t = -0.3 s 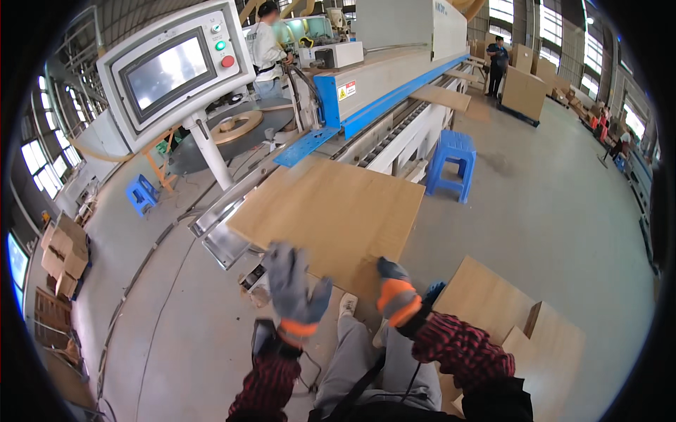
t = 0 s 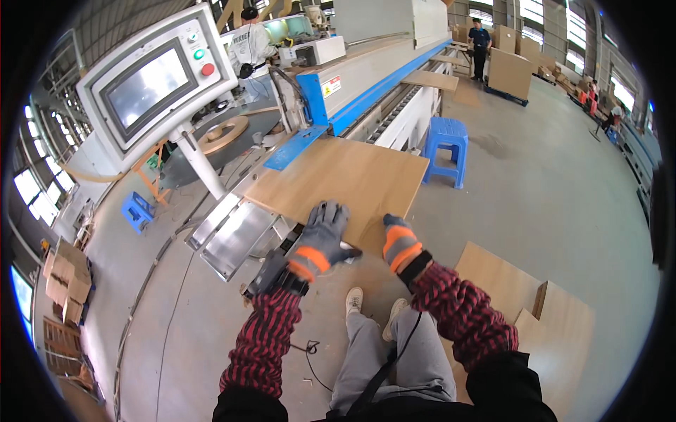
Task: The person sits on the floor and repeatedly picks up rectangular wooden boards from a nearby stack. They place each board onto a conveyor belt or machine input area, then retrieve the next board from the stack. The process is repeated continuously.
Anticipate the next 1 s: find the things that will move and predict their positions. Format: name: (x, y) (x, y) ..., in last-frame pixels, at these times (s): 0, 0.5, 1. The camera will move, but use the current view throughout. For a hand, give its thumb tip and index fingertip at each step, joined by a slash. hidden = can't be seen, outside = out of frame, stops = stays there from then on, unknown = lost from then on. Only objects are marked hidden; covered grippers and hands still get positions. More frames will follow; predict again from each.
rectangular wooden board: (340, 187) (367, 148) (407, 128)
rectangular wooden board: (528, 348) (528, 348) (519, 379)
left hand: (350, 235)/(346, 210) (346, 171)/(352, 158) (484, 381)/(474, 376)
right hand: (386, 228)/(385, 223) (455, 276)/(454, 281) (540, 411)/outside

